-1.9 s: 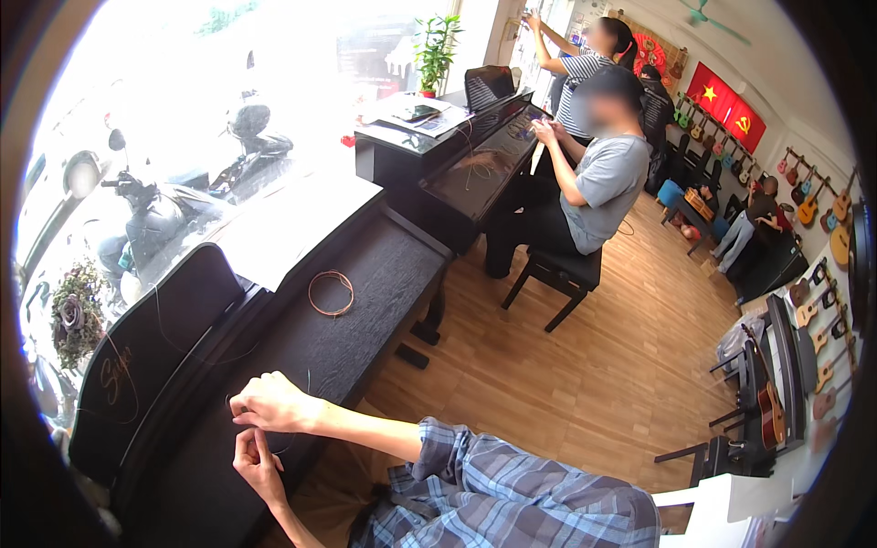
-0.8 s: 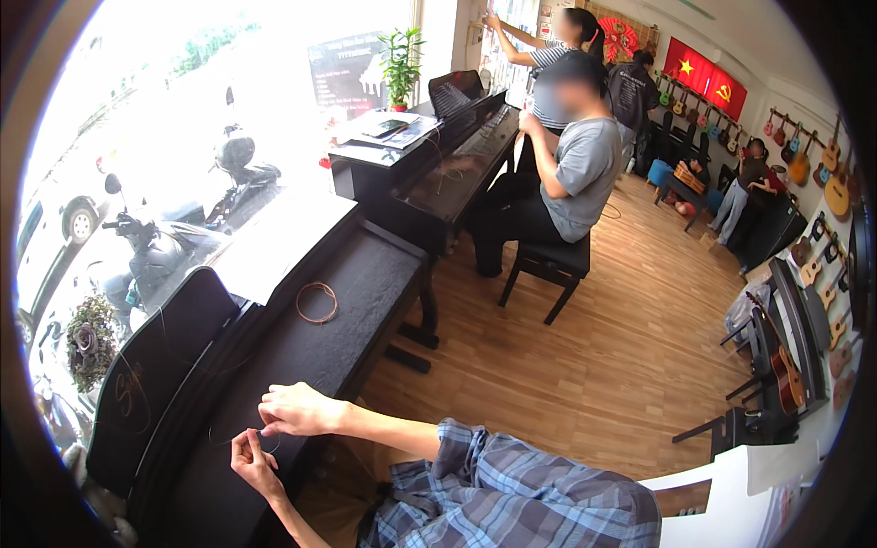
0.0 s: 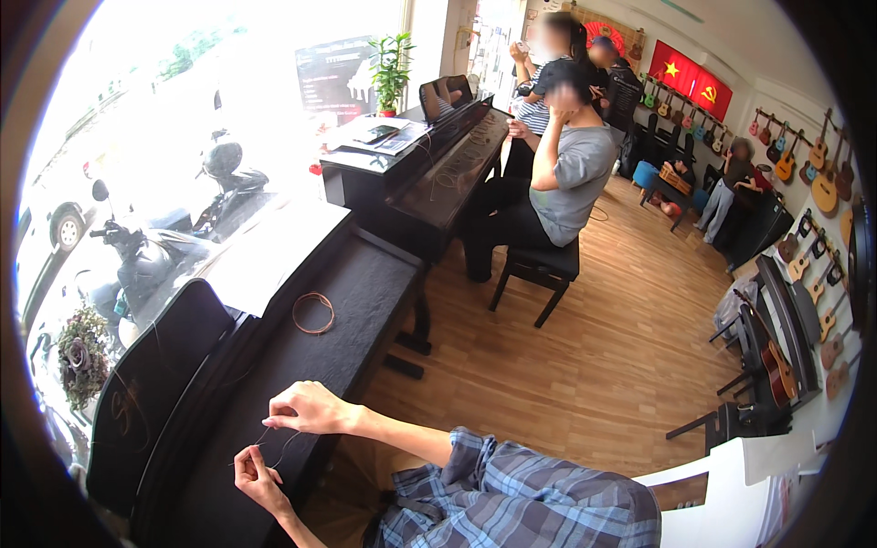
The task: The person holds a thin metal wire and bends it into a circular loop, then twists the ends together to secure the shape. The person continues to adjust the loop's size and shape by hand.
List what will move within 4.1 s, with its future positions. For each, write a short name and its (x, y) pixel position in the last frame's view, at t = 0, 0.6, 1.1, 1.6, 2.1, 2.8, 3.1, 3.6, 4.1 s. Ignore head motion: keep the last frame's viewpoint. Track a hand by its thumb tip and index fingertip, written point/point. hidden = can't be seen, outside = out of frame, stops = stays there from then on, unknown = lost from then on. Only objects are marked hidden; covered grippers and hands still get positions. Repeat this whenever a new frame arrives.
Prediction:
thin silver metal wire: (274, 445) (271, 444) (271, 442) (279, 429) (275, 444) (283, 455) (287, 457) (274, 449) (282, 447)
left hand: (250, 446)/(255, 449) (251, 449)/(256, 450) (251, 464)/(256, 464) (252, 452)/(254, 452) (246, 466)/(247, 466) (240, 473)/(242, 471) (248, 465)/(247, 465) (249, 460)/(249, 459) (262, 454)/(262, 454)
right hand: (268, 423)/(281, 420) (269, 391)/(277, 400) (290, 373)/(294, 387) (316, 339)/(314, 350) (321, 344)/(317, 357) (291, 377)/(299, 383) (318, 351)/(314, 357) (314, 353)/(300, 355) (277, 383)/(262, 384)

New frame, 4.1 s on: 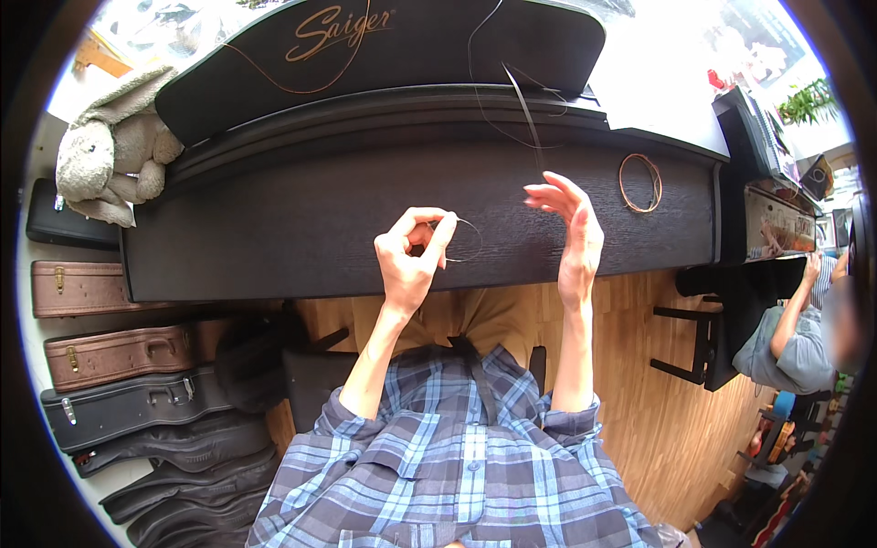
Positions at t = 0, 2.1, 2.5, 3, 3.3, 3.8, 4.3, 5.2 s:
thin silver metal wire: (480, 240) (491, 239) (489, 240) (511, 222) (523, 216) (528, 227) (534, 220) (492, 251)
left hand: (451, 222)/(448, 220) (441, 209)/(450, 210) (449, 223)/(452, 220) (478, 241)/(481, 235) (482, 251)/(487, 240) (474, 236)/(476, 235) (469, 229)/(471, 230) (471, 224)/(468, 224)
right hand: (581, 204)/(550, 176) (489, 308)/(489, 297) (501, 281)/(501, 280) (482, 253)/(492, 236) (480, 258)/(484, 232) (631, 212)/(617, 208) (669, 244)/(660, 236) (509, 285)/(511, 280)

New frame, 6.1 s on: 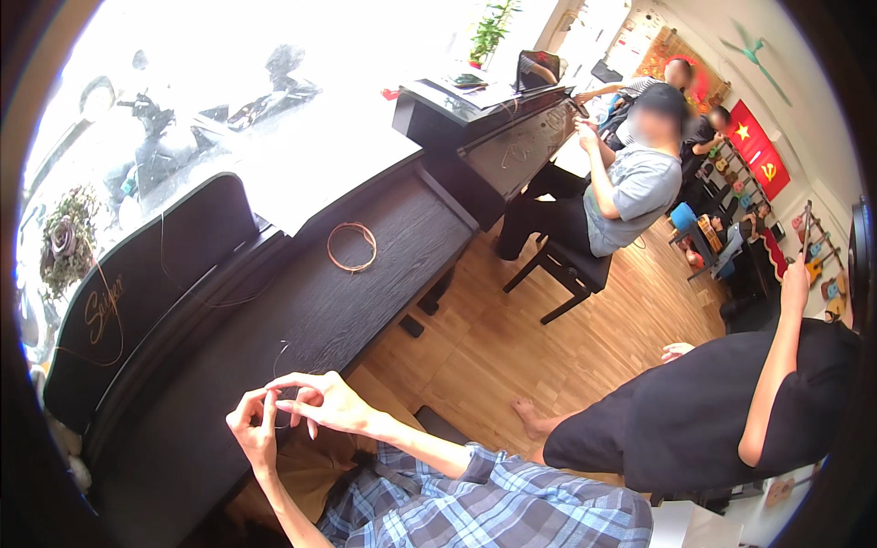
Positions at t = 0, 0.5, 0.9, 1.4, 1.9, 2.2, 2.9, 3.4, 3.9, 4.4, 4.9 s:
thin silver metal wire: (284, 390) (300, 399) (293, 388) (295, 378) (299, 379) (297, 380) (261, 371) (281, 392) (276, 395) (258, 391) (275, 393)
left hand: (272, 393)/(269, 393) (260, 386)/(263, 391) (256, 385)/(259, 389) (257, 383)/(259, 381) (256, 385)/(259, 383) (250, 387)/(254, 384) (253, 386)/(257, 383) (253, 387)/(257, 384) (247, 389)/(253, 387) (233, 396)/(242, 392) (252, 391)/(258, 391)
right hand: (283, 406)/(270, 385) (296, 376)/(298, 369) (325, 359)/(321, 354) (396, 287)/(391, 286) (435, 253)/(429, 252) (450, 247)/(449, 246) (322, 284)/(315, 279) (298, 338)/(309, 298) (306, 422)/(299, 398) (272, 437)/(252, 399) (287, 400)/(282, 390)

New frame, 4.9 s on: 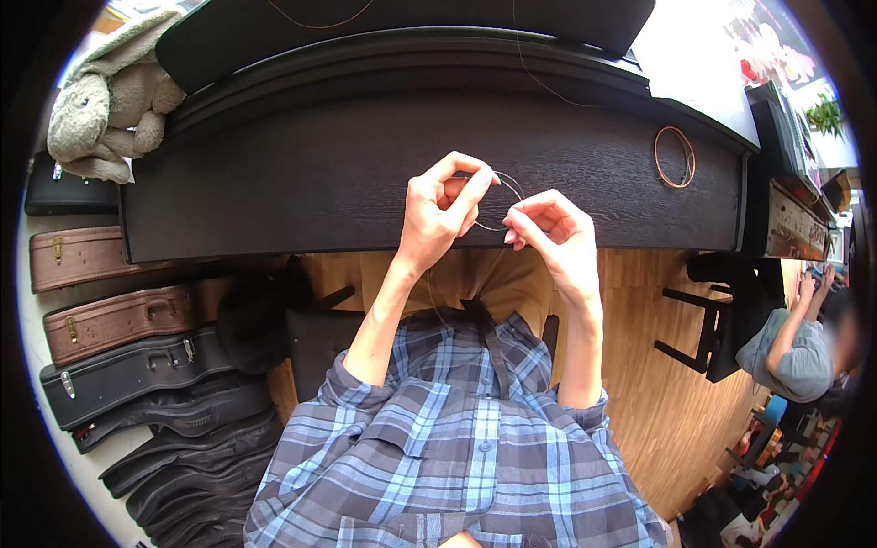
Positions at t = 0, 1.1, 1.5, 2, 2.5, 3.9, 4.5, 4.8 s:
thin silver metal wire: (507, 200) (531, 206) (537, 218) (536, 220) (528, 221) (514, 220) (517, 218) (535, 230)
left hand: (485, 176)/(489, 181) (486, 179)/(492, 186) (489, 179)/(493, 189) (491, 178)/(493, 185) (493, 178)/(493, 186) (497, 181)/(500, 182) (500, 191)/(501, 191) (502, 188)/(501, 190)
right hand: (513, 216)/(514, 202) (575, 198)/(622, 164) (708, 230)/(708, 206) (639, 269)/(629, 270) (553, 319)/(551, 320) (561, 256)/(559, 248) (537, 181)/(544, 179) (635, 156)/(637, 158)

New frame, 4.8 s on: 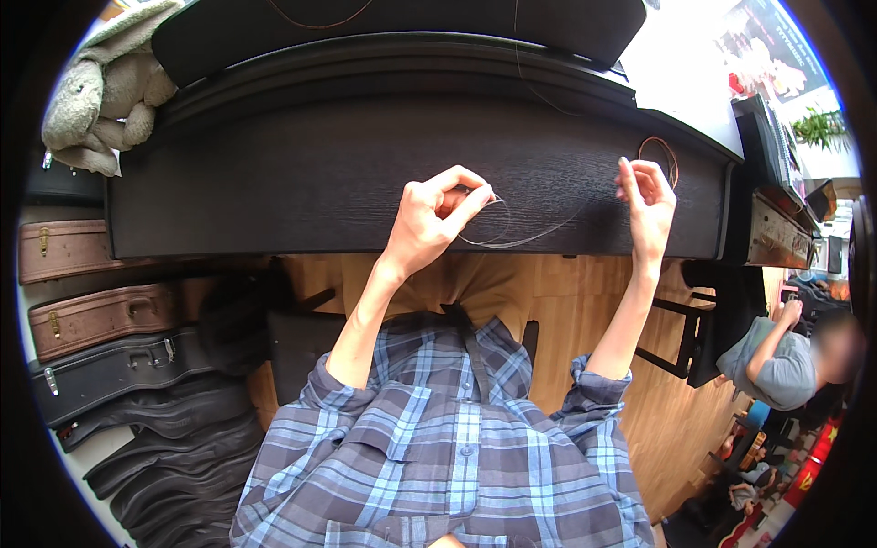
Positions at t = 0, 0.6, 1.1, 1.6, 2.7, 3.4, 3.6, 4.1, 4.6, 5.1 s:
thin silver metal wire: (518, 236) (521, 193) (525, 173) (509, 193) (455, 165) (492, 181) (490, 174) (492, 172) (505, 191) (523, 204)
left hand: (486, 193)/(485, 195) (482, 190)/(480, 195) (489, 199)/(487, 198) (488, 194)/(486, 195) (496, 216)/(491, 203) (490, 209)/(494, 197) (492, 213)/(497, 200) (493, 220)/(500, 208) (494, 207)/(488, 213) (472, 184)/(473, 205)
right hand: (619, 165)/(621, 167) (714, 238)/(711, 235) (713, 230)/(710, 230) (502, 255)/(510, 249) (494, 214)/(499, 204) (501, 219)/(494, 203) (501, 217)/(495, 214) (511, 214)/(505, 224) (582, 181)/(572, 182) (686, 211)/(682, 205)

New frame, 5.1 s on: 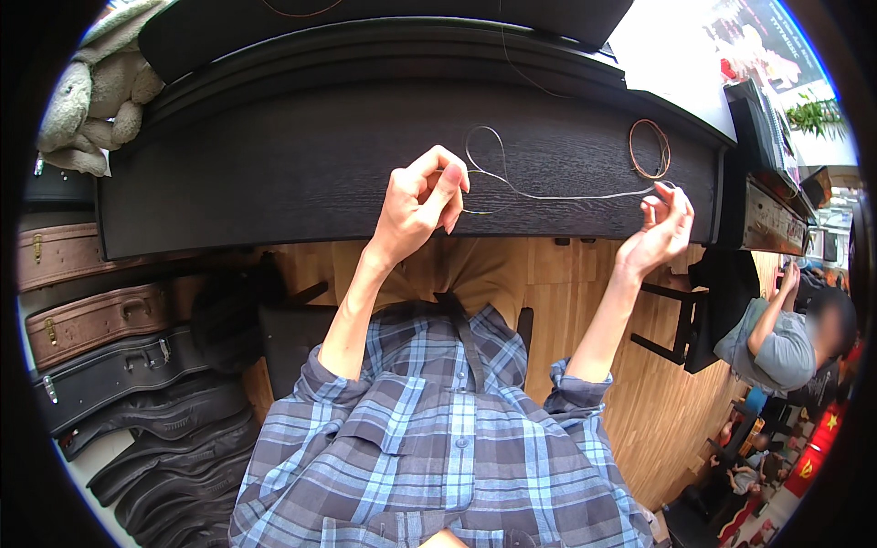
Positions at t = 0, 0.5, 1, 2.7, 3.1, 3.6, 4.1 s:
thin silver metal wire: (514, 188) (520, 194) (488, 191) (499, 237) (472, 225) (434, 229) (443, 220)
left hand: (461, 168)/(463, 189) (458, 157)/(462, 178) (455, 156)/(462, 175) (464, 178)/(462, 191) (402, 174)/(407, 192) (365, 181)/(376, 199) (369, 171)/(379, 194)
right hand: (680, 194)/(675, 188) (725, 252)/(721, 245) (646, 202)/(642, 192) (598, 257)/(595, 229) (555, 246)/(593, 192) (585, 206)/(584, 177) (634, 219)/(623, 224)

